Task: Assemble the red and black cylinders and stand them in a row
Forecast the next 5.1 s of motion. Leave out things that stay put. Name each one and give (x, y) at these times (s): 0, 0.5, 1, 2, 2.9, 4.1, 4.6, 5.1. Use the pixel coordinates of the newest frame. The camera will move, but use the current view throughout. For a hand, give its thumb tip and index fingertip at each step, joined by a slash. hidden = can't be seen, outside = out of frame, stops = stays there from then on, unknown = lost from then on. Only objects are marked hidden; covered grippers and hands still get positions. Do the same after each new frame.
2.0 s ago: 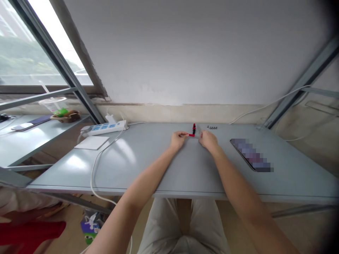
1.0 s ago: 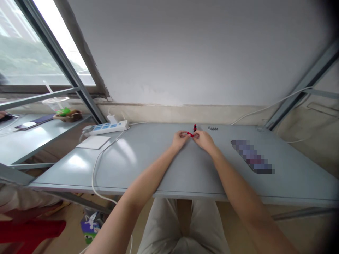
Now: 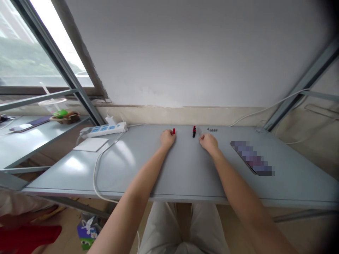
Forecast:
black cylinder: (194, 134) (194, 134) (194, 134) (189, 136) (190, 137) (178, 131) stops
left hand: (175, 134)/(174, 135) (175, 134)/(172, 130) (195, 139)/(197, 132) (186, 136)/(185, 136) (187, 138)/(186, 136) (169, 131)/(170, 131) (173, 131)/(175, 133) (182, 135)/(184, 136)
right hand: (201, 139)/(201, 140) (199, 138)/(202, 137) (199, 138)/(201, 137) (198, 140)/(198, 138) (192, 140)/(192, 136) (178, 135)/(178, 135) (190, 140)/(189, 138) (195, 143)/(195, 138)

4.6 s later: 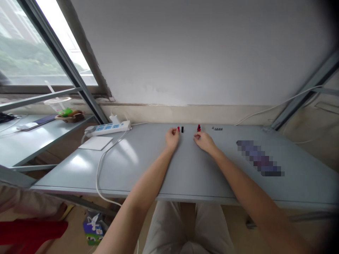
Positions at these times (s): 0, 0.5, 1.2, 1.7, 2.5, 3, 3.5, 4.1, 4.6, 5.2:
red cylinder: (199, 130) (199, 130) (199, 130) (199, 132) (191, 134) (193, 134) (194, 135) (192, 133) (186, 130) (187, 129)
left hand: (178, 130)/(179, 131) (187, 134)/(188, 135) (197, 138)/(199, 127) (196, 134)/(198, 133) (188, 135)/(187, 135) (190, 135)/(190, 135) (191, 134)/(190, 134) (183, 129)/(184, 131) (177, 130)/(179, 131) (199, 140)/(200, 133)
right hand: (194, 138)/(194, 136) (200, 142)/(200, 137) (201, 141)/(201, 136) (200, 140)/(200, 136) (203, 132)/(201, 132) (203, 131)/(201, 133) (196, 136)/(196, 136) (191, 138)/(191, 138) (186, 134)/(186, 134) (204, 135)/(203, 135)

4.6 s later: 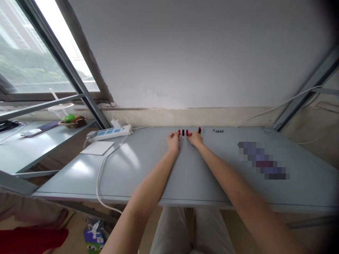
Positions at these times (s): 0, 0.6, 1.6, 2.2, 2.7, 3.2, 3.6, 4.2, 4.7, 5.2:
black cylinder: (199, 131) (199, 131) (197, 135) (193, 138) (194, 137) (194, 138) (194, 138) (197, 139) stops
left hand: (178, 133)/(180, 134) (200, 142)/(201, 135) (196, 138)/(196, 136) (190, 139)/(190, 140) (191, 139)/(190, 140) (190, 139)/(190, 139) (190, 139)/(190, 140) (195, 141)/(193, 141) (193, 140)/(192, 139) (193, 141)/(193, 138)
right hand: (187, 137)/(187, 136) (205, 138)/(204, 138) (202, 140)/(201, 137) (201, 139)/(200, 136) (206, 134)/(204, 133) (205, 133)/(205, 135) (205, 133)/(205, 135) (199, 135)/(201, 138) (199, 138)/(200, 140) (199, 142)/(197, 141)

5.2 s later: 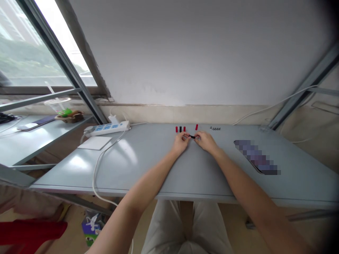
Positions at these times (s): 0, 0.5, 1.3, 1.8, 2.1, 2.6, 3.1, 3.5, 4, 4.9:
black cylinder: (192, 137) (190, 130) stops
red cylinder: (197, 127) (197, 127) (197, 127) (197, 127) (197, 128) (193, 137) (190, 138) (190, 135) (192, 136) (193, 130)
left hand: (190, 137)/(189, 135) (182, 134)/(183, 132) (184, 136)/(185, 135) (184, 136)/(185, 136) (185, 136)/(186, 136) (190, 137)/(191, 133) (190, 140)/(192, 137) (188, 136)/(189, 134) (190, 137)/(192, 135) (184, 133)/(185, 134)
right hand: (195, 139)/(194, 138) (190, 134)/(190, 133) (201, 133)/(200, 134) (195, 131)/(199, 129) (197, 131)/(197, 130) (193, 140)/(194, 141) (192, 140)/(192, 140) (198, 138)/(197, 138) (195, 137)/(193, 136) (192, 134)/(192, 133)

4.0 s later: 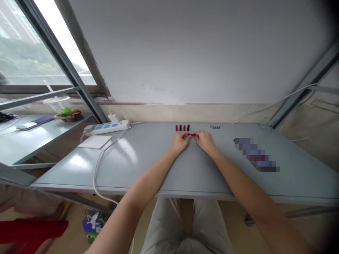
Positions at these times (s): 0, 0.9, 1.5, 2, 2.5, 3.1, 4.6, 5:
left hand: (190, 136)/(192, 134) (184, 132)/(185, 133) (189, 138)/(190, 139) (191, 142)/(195, 140) (191, 142)/(195, 140) (191, 142)/(194, 139) (189, 135)/(190, 133) (187, 134)/(188, 133)

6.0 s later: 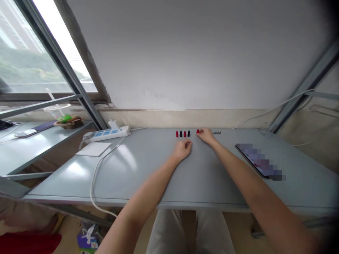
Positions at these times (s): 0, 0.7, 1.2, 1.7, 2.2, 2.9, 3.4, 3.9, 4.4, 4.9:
black cylinder: (189, 133) (189, 133) (189, 133) hidden hidden (193, 139) (193, 138) (190, 138) (193, 142) (195, 138)
left hand: (190, 145)/(192, 145) (191, 146)/(193, 147) (190, 145)/(192, 139) (193, 142)/(188, 129) (190, 138)/(192, 136) (189, 139)/(191, 137) (190, 140)/(191, 138) (186, 137)/(187, 137) (191, 139)/(191, 140) (193, 141)/(192, 141)
right hand: (197, 134)/(198, 134) (198, 134)/(197, 134) (199, 139)/(201, 138) (198, 141)/(198, 143) (199, 141)/(198, 143) (197, 135)/(197, 140) (196, 136)/(195, 138) (197, 141)/(194, 139) (195, 142)/(194, 141) (195, 141)/(196, 142)

